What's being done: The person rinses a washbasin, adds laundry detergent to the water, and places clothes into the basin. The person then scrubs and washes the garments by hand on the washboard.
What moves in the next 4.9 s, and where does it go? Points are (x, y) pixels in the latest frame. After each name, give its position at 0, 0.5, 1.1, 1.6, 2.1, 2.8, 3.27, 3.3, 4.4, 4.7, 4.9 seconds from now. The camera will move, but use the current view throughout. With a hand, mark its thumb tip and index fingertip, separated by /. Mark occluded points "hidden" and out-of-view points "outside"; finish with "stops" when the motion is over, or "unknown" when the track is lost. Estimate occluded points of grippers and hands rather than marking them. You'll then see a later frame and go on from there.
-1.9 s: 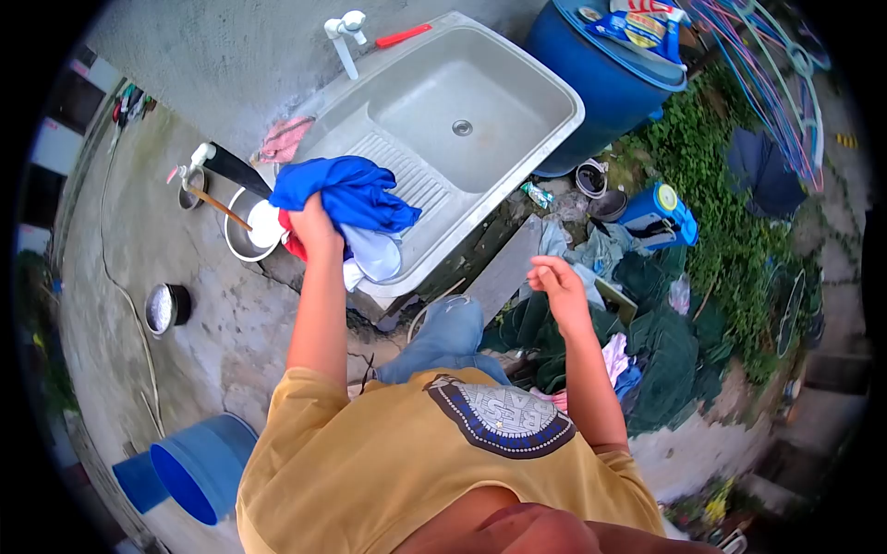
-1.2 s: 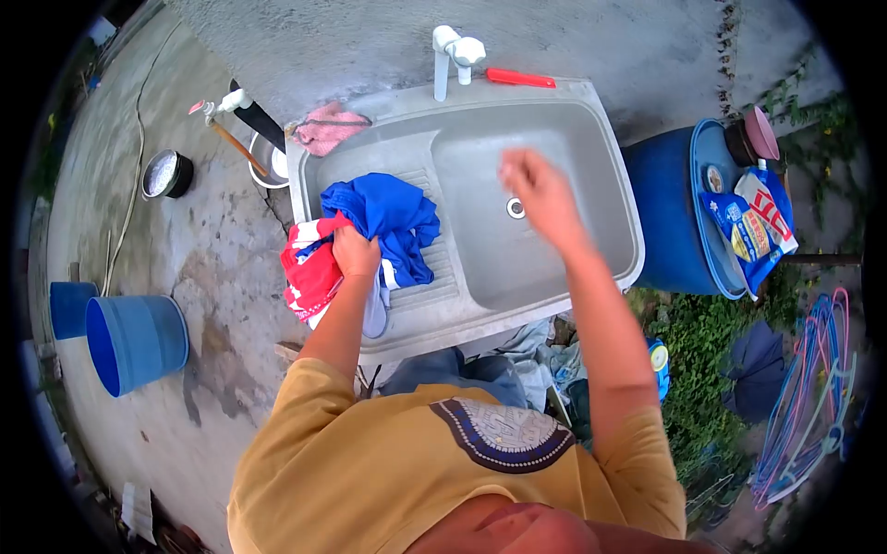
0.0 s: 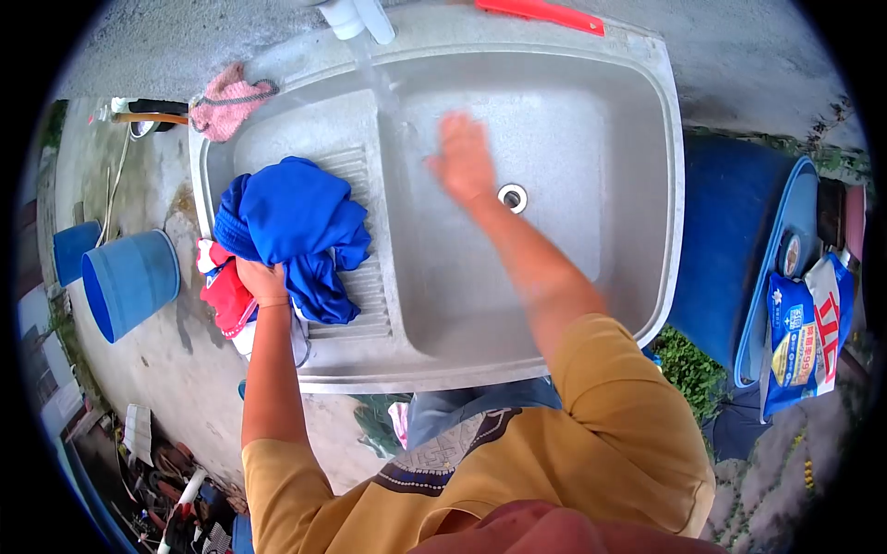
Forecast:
bundle of red, white and blue clothes: (233, 298) (233, 299) (232, 297) (232, 297) (232, 294) (232, 296) (232, 295) (231, 296) (227, 302) (201, 331) (193, 354)
right hand: (432, 156)/(447, 118) (547, 264)/(534, 233) (536, 239)/(554, 202) (540, 270)/(536, 235) (543, 209)/(542, 175) (512, 206)/(520, 198) (511, 136)/(539, 109) (495, 125)/(524, 96) (490, 219)/(498, 183) (257, 30)/(178, 20) (323, 5)/outside

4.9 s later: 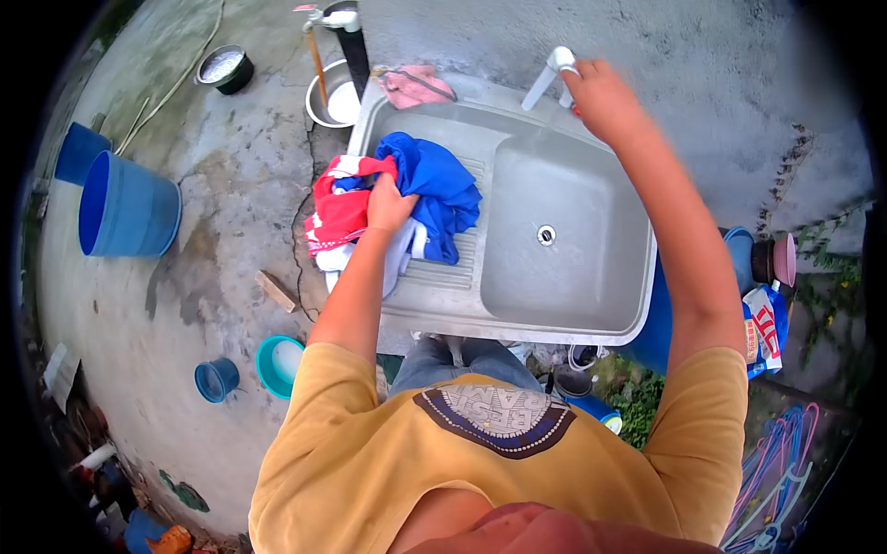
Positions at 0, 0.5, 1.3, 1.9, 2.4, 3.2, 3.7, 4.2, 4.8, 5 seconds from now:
blue jersey with white trim: (435, 188) (437, 221) (628, 249) (539, 337) (561, 253) (640, 326) (605, 293) (569, 334) (550, 318) (545, 321)
bundle of red, white and blue clothes: (346, 216) (346, 248) (387, 283) stops
bunch of colorful plastic hangers: (776, 478) (776, 478) (776, 478) (776, 478) (776, 478) (776, 478) (776, 478) (776, 478) (773, 480) (796, 429)
left hand: (418, 190)/(392, 170) (440, 242)/(431, 211) (548, 264)/(535, 202) (518, 253)/(557, 256) (312, 276)/(342, 244) (589, 358)/(601, 313) (562, 295)/(572, 265) (564, 318)/(584, 293) (540, 301)/(560, 275) (530, 301)/(559, 276)
right hand: (581, 92)/(571, 73) (464, 230)/(477, 193) (691, 204)/(650, 192) (559, 291)/(572, 217) (707, 221)/(679, 190) (710, 334)/(689, 291) unknown

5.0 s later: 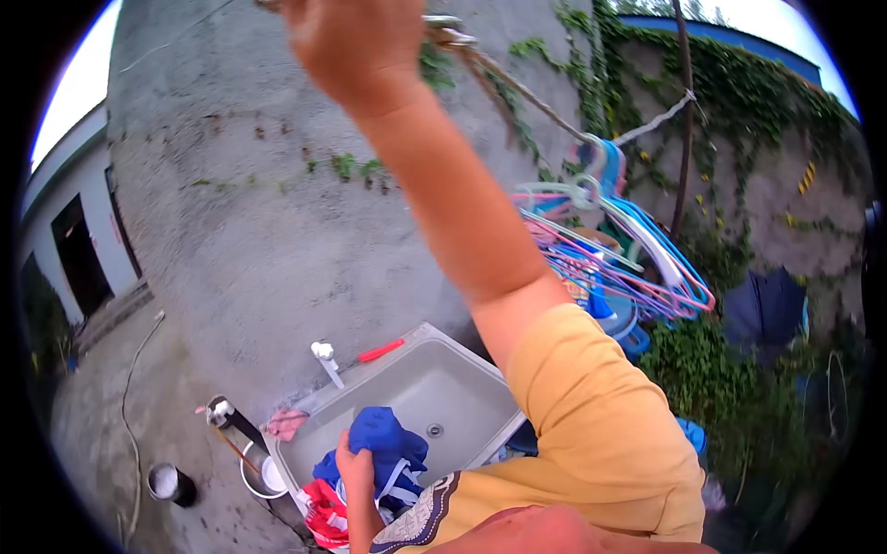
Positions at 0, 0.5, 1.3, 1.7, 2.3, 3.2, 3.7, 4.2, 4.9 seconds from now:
blue jersey with white trim: (387, 450) (390, 449) (370, 470) (372, 470) (372, 470) (322, 427) (338, 473) (351, 490) (358, 494)
knotted brown rope: (443, 35) (375, 36) (363, 48) (431, 78) hidden hidden hidden hidden hidden
bunch of colorful plastic hangers: (610, 242) (547, 193) (513, 152) (561, 207) stops
left hand: (367, 448)/(364, 429) (370, 444)/(366, 427) (351, 468)/(341, 454) (353, 467)/(345, 451) (339, 481)/(321, 464) (235, 475)/(244, 461) (294, 454)/(290, 453) (360, 481)/(349, 480) (358, 487)/(352, 488)
right hand: outside (269, 14)/outside (242, 52)/(246, 17) (251, 119)/(263, 71) (402, 418)/(391, 418) (369, 337)/(362, 340) (372, 364)/(370, 362) (324, 360)/(321, 349) (436, 432)/(436, 420)

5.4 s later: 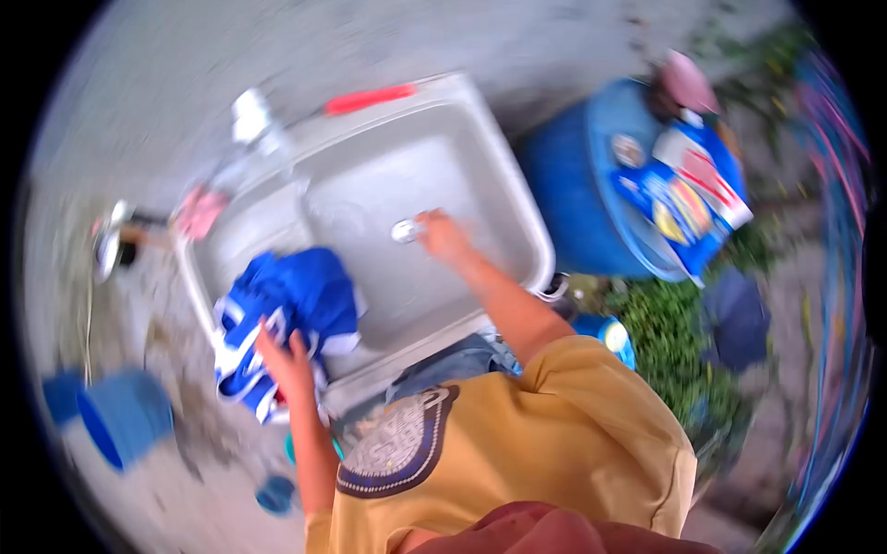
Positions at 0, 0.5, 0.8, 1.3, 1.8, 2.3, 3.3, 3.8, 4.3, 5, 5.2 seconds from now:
blue and white detergent pouch: (686, 191) (689, 190) (674, 182) (690, 228) (568, 257) (551, 266) (509, 251) (535, 254) (564, 243) (559, 244) (566, 248)
small white screw cap: (690, 119) (694, 119) (684, 115) (704, 127) (434, 199) (380, 236) (361, 317) hidden hidden hidden hidden
left hand: (294, 333)/(264, 316) (298, 348)/(274, 327) (319, 353)/(302, 334) (314, 360)/(307, 343) (419, 320)/(417, 293) (373, 273)/(393, 284) (353, 339)/(371, 346) (454, 290)/(459, 298) (445, 232)/(477, 225) (452, 254)/(487, 243) (460, 254)/(486, 247)
right hand: (420, 236)/(418, 220) (716, 232)/(733, 241) (695, 203)/(696, 203) (718, 267)/(712, 259) (615, 314)/(615, 297) (599, 334)/(593, 320) (518, 270)/(528, 256) (564, 282)/(566, 264) (595, 277)/(591, 261) (582, 267)/(583, 258) (595, 282)/(593, 270)

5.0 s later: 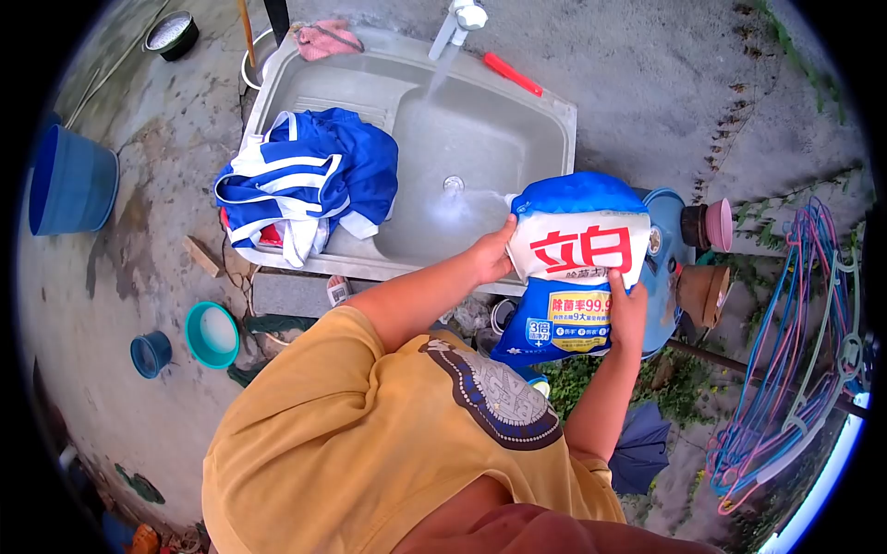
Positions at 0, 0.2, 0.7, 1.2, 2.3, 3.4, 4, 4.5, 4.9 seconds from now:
blue and white detergent pouch: (575, 266) (579, 273) (570, 278) (566, 281) (564, 294) (566, 279) (598, 288) (556, 282) (558, 271)
left hand: (512, 213)/(537, 225) (519, 216)/(533, 228) (505, 227)/(528, 241) (500, 236)/(516, 256) (505, 239)/(507, 247) (567, 242)/(567, 239) (544, 215)/(534, 229) (513, 252)/(519, 274) (508, 261)/(511, 281)
right hand: (610, 271)/(607, 271) (611, 289)/(608, 284) (608, 282)/(605, 280) (605, 286)/(603, 285) (589, 311)/(592, 308) (559, 328)/(572, 311) (622, 327)/(629, 321) (593, 268)/(600, 264) (587, 268)/(591, 266)

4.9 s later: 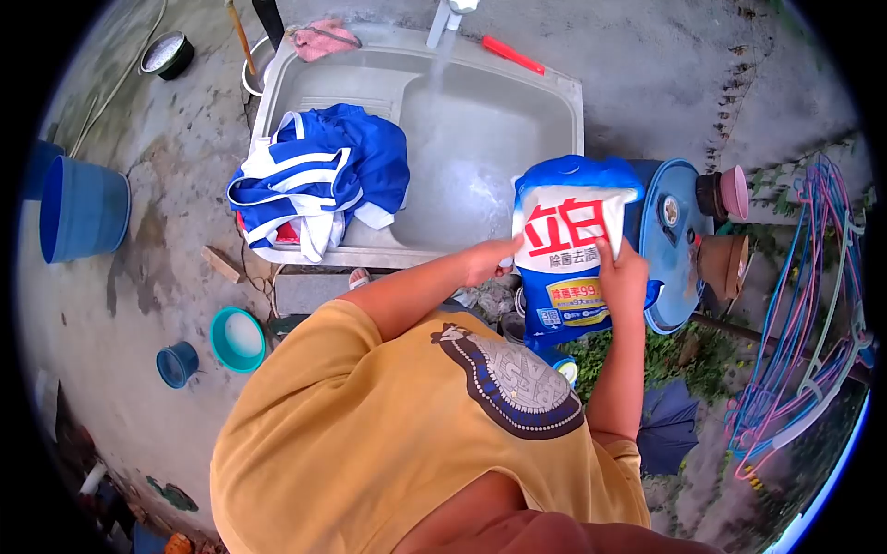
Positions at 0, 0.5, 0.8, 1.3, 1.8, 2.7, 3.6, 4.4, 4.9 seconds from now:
blue and white detergent pouch: (574, 245) (569, 254) (569, 257) (576, 257) (604, 239) (561, 267) (559, 267) (647, 247) (699, 266)
small white screw cap: hidden hidden hidden hidden hidden (521, 198) (538, 204) (648, 145) hidden
left hand: (524, 239)/(528, 259) (541, 262)/(541, 269) (542, 258)/(545, 265) (543, 265)/(541, 266) (549, 261)/(538, 239) (526, 195)/(542, 177) (536, 206)/(533, 197) (522, 172)/(523, 148) (377, 175)/(384, 162)
right hand: (602, 240)/(606, 237) (609, 231)/(611, 230) (604, 239)/(610, 238) (609, 260)/(611, 256) (620, 301)/(624, 281) (577, 306)/(578, 292) (578, 306)/(580, 293) (675, 284)/(675, 270) (724, 297)/(721, 289)

